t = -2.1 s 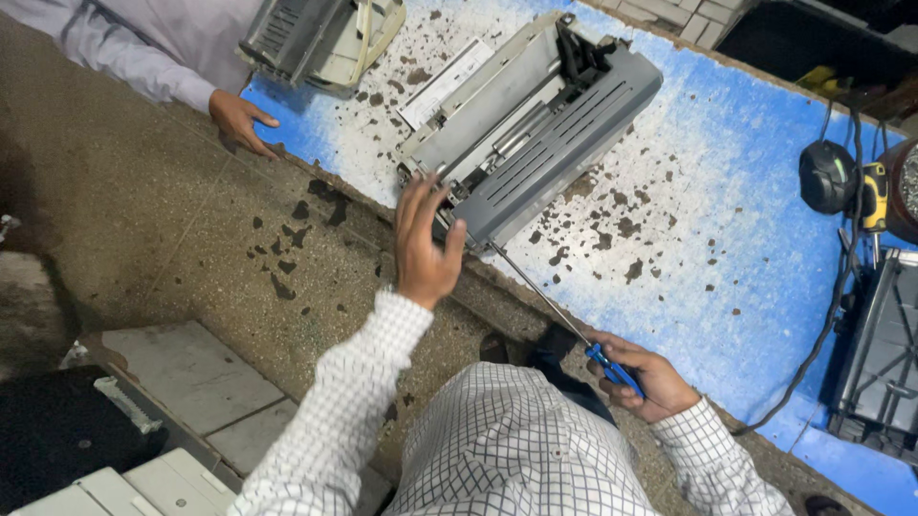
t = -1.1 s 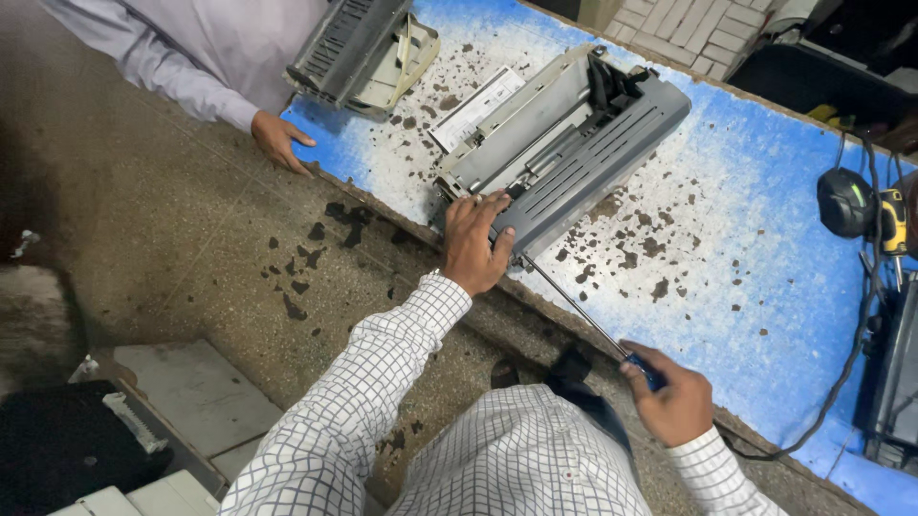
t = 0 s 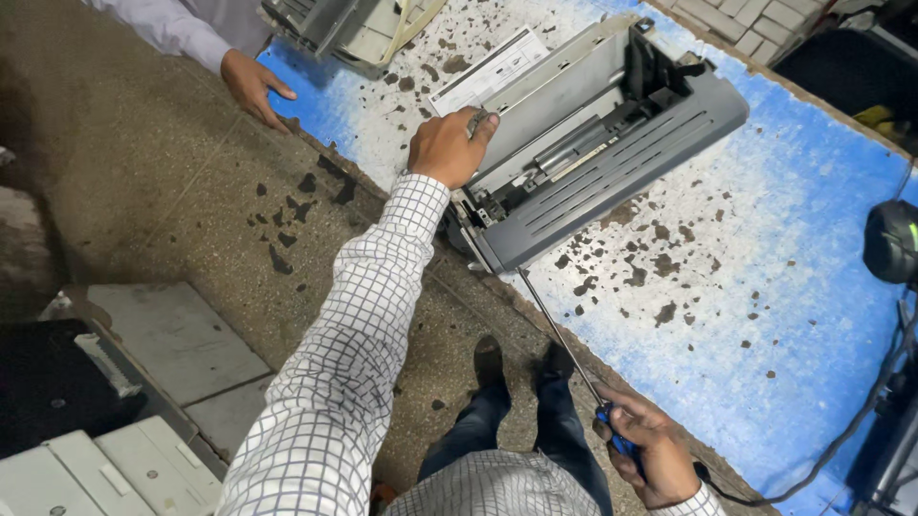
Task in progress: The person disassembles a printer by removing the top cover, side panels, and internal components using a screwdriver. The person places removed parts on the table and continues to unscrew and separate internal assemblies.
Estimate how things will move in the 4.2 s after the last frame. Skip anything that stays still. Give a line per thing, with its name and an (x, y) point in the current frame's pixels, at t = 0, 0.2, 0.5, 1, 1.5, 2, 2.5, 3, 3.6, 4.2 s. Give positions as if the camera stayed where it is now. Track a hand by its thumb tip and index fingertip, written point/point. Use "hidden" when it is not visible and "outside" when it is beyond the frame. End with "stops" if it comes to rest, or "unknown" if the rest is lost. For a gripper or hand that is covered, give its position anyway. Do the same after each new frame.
blue-handled screwdriver: (585, 380) (601, 363) (595, 381) (591, 400) (600, 406) (609, 397) (629, 406) (860, 391) outside outside
printer chassis: (571, 139) (571, 139) (571, 139) (571, 139) (571, 139) (571, 139) (571, 139) (571, 139) (581, 150) (656, 129)
dark gray vented cover: (617, 175) (617, 175) (617, 175) (617, 175) (617, 175) (617, 175) (617, 175) (617, 175) (639, 187) (791, 154)
left hand: (500, 117)/(483, 117) (500, 114)/(481, 113) (436, 139)/(419, 122) (530, 279)/(538, 286) (529, 281)/(542, 283) (535, 280)/(539, 282) (518, 277)/(528, 278) (672, 311)/(660, 295) (579, 249)/(584, 235) (690, 227)/(682, 192)
right hand: (621, 405)/(607, 383) (630, 405)/(628, 381) (613, 417)/(616, 390) (598, 400)/(587, 382) (591, 373)/(577, 385) (590, 366)/(587, 372) (615, 394)/(628, 396) (779, 384)/(797, 373) (688, 181)/(656, 177) (665, 188)/(668, 183)

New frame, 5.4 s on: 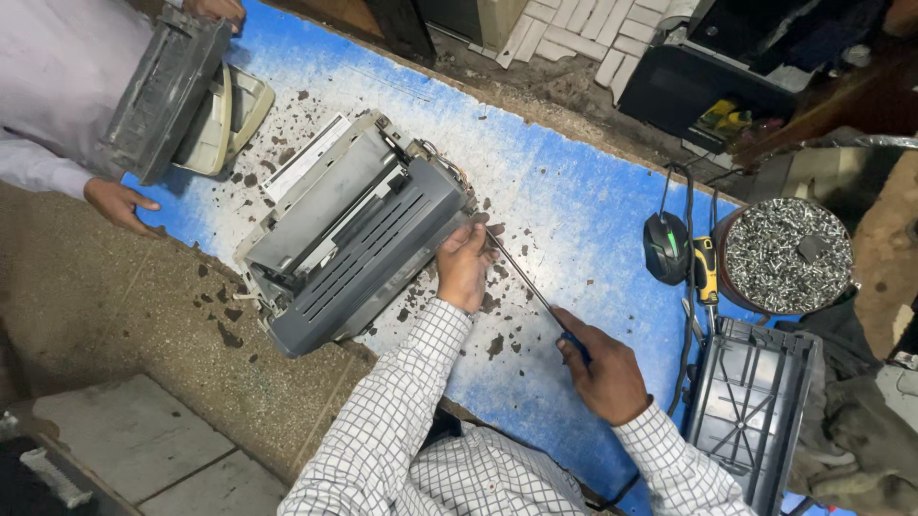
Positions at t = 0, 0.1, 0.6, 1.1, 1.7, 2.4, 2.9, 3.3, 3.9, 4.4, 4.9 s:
blue-handled screwdriver: (545, 305) (544, 298) (542, 285) (550, 288) (544, 281) (553, 286) (543, 276) (536, 277) (547, 303) (548, 304) (583, 333)
left hand: (481, 226)/(488, 221) (472, 224)/(478, 219) (468, 216)/(473, 211) (410, 101)/(381, 88) (401, 114)/(376, 111) (400, 114)/(382, 117) (396, 104)/(370, 84) (484, 226)/(485, 231) (476, 222)/(485, 219) (474, 222)/(480, 220) (494, 241)/(504, 241)
right hand: (560, 344)/(558, 304) (559, 335)/(554, 297) (559, 322)/(552, 289) (580, 307)/(556, 291) (580, 305)/(575, 277) (578, 296)/(556, 287) (569, 308)/(561, 287) (553, 310)/(546, 291) (542, 290)/(533, 299) (537, 287)/(529, 297) (581, 342)/(591, 344)

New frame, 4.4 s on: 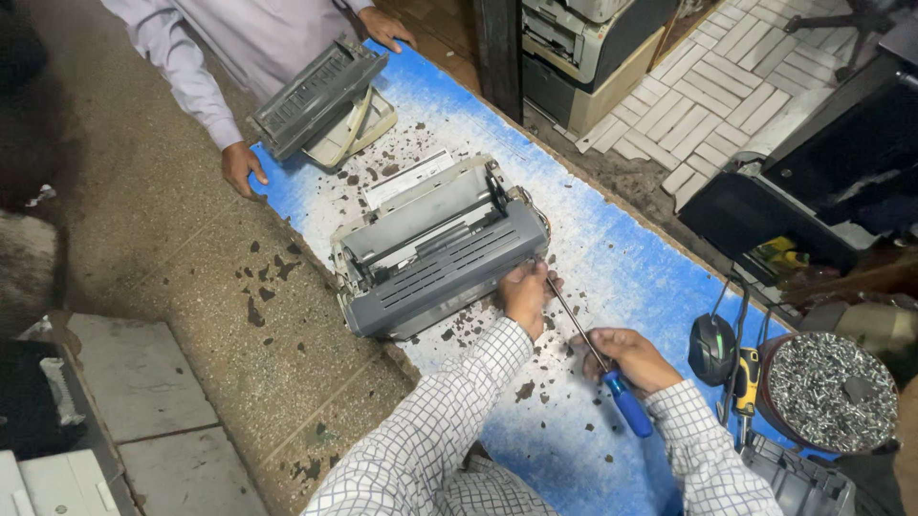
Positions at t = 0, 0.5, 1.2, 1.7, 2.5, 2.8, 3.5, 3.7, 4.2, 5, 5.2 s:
blue-handled screwdriver: (598, 357) (620, 395) (646, 464) stops
printer chassis: (436, 245) (436, 245) (436, 245) (436, 245) (436, 245) (436, 245) (449, 246) (459, 254) (512, 241) (502, 240) (502, 240)
dark gray vented cover: (450, 272) (450, 272) (458, 255) (460, 266) (621, 381) (653, 421) (632, 416) stops
metal plate with label: hidden hidden hidden (471, 315) outside outside outside stops
left hand: (541, 265)/(547, 265) (554, 287)/(563, 290) (433, 327)/(418, 274) (399, 314)/(396, 260) (602, 429)/(588, 380) (623, 462)/(626, 407) (375, 205)/(377, 204) (373, 232)/(386, 225) (445, 356)/(480, 315) (404, 277)/(406, 251) (396, 284)/(395, 261)
right hand: (588, 339)/(575, 347) (613, 405)/(621, 411) (523, 300)/(520, 290) (530, 296)/(518, 283) outside (774, 498)/(807, 508) (433, 304)/(495, 277) (430, 270)/(498, 268) (501, 197)/(547, 144) outside outside/(663, 515)

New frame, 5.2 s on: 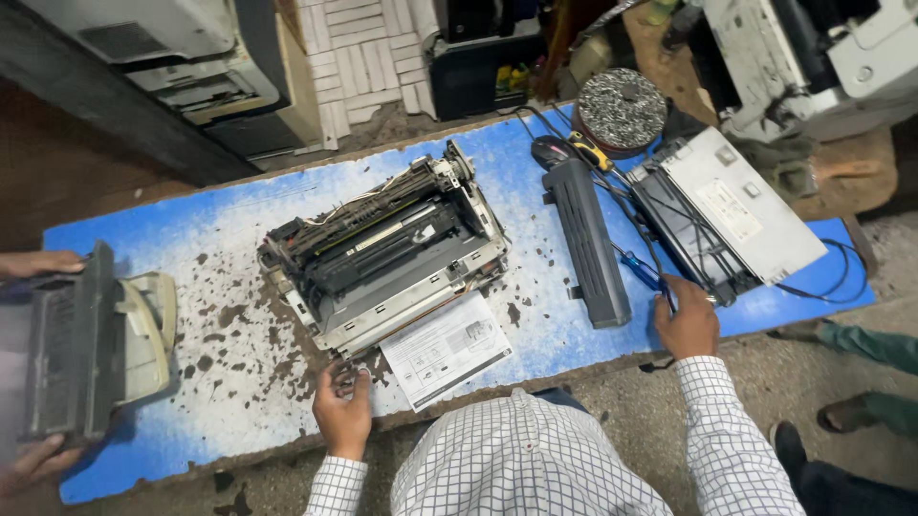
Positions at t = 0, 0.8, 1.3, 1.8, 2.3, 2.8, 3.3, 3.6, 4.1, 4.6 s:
blue-handled screwdriver: (627, 259) (822, 229) (496, 316) (539, 361) (298, 391) (252, 380) (245, 386) (251, 387) (145, 414) (129, 424)
black toner cartridge: (387, 248) (387, 248) (419, 240) (184, 341) (272, 346) (290, 338) (255, 346) stops
left hand: (363, 375)/(340, 362) (397, 273)/(383, 261) (391, 250)/(391, 241) (143, 363)/(149, 339) (239, 352)/(242, 344) (258, 353)/(259, 354) (236, 379)/(234, 370) (306, 361)/(294, 342) (306, 348)/(300, 337) (299, 369)/(293, 345)
right hand: (659, 297)/(668, 275) (818, 244)/(827, 228) (490, 330)/(480, 290) (579, 359)/(547, 354) (410, 458)/(382, 427) (343, 413)/(328, 401) (334, 429)/(321, 415) (344, 434)/(326, 418) (172, 475)/(209, 429) (111, 443)/(145, 431)

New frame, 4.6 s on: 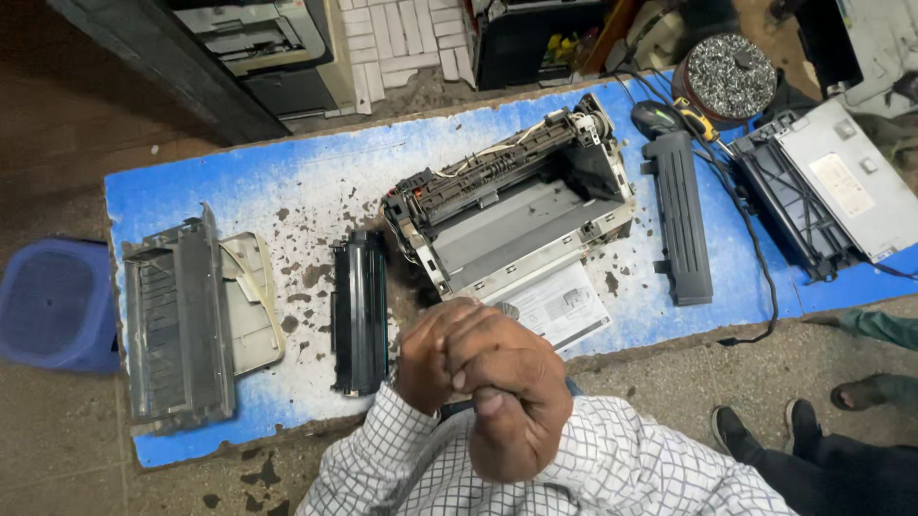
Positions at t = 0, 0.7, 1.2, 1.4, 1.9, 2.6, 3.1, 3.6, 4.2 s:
blue-handled screwdriver: (488, 387) (541, 406) (494, 366) (481, 362) (502, 376) (454, 335) (478, 329) (467, 350) (787, 241)
printer chassis: (509, 206) (509, 206) (509, 206) (525, 224) (519, 208) stops
left hand: (485, 336)/(474, 311) (489, 339)/(482, 321) (469, 318)/(442, 303) (467, 318)/(447, 314) (462, 315)/(439, 306) (457, 320)/(454, 313) (455, 330)/(447, 314) (450, 331)/(447, 305) (570, 263)/(574, 259)
right hand: (492, 407)/(465, 396) (524, 439)/(505, 438) (571, 385)/(544, 406) (554, 348)/(535, 384) (573, 388)/(547, 421) (481, 380)/(441, 341) (465, 342)/(455, 325) (460, 343)/(452, 331) (722, 232)/(740, 232)

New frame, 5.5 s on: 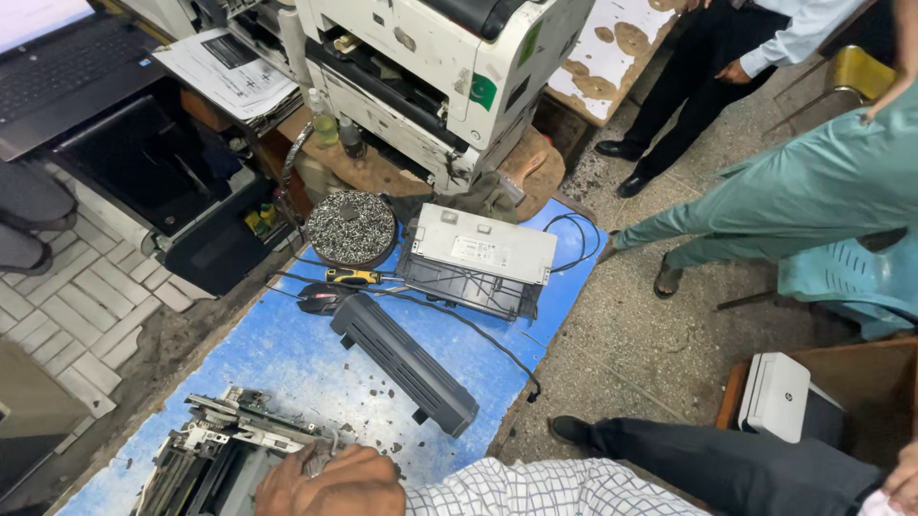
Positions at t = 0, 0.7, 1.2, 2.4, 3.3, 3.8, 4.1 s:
blue-handled screwdriver: hidden (272, 513) (310, 470) (302, 429) (341, 446) outside hidden
left hand: (333, 447)/(318, 468) (324, 453)/(309, 428) (324, 446)/(305, 441) (320, 452)/(311, 441) outside outside/(307, 514) (382, 470)/(369, 449)
right hand: (603, 313)/(608, 327) outside (290, 482)/(270, 477) (300, 469)/(288, 464) (316, 492)/(315, 489) outside outside

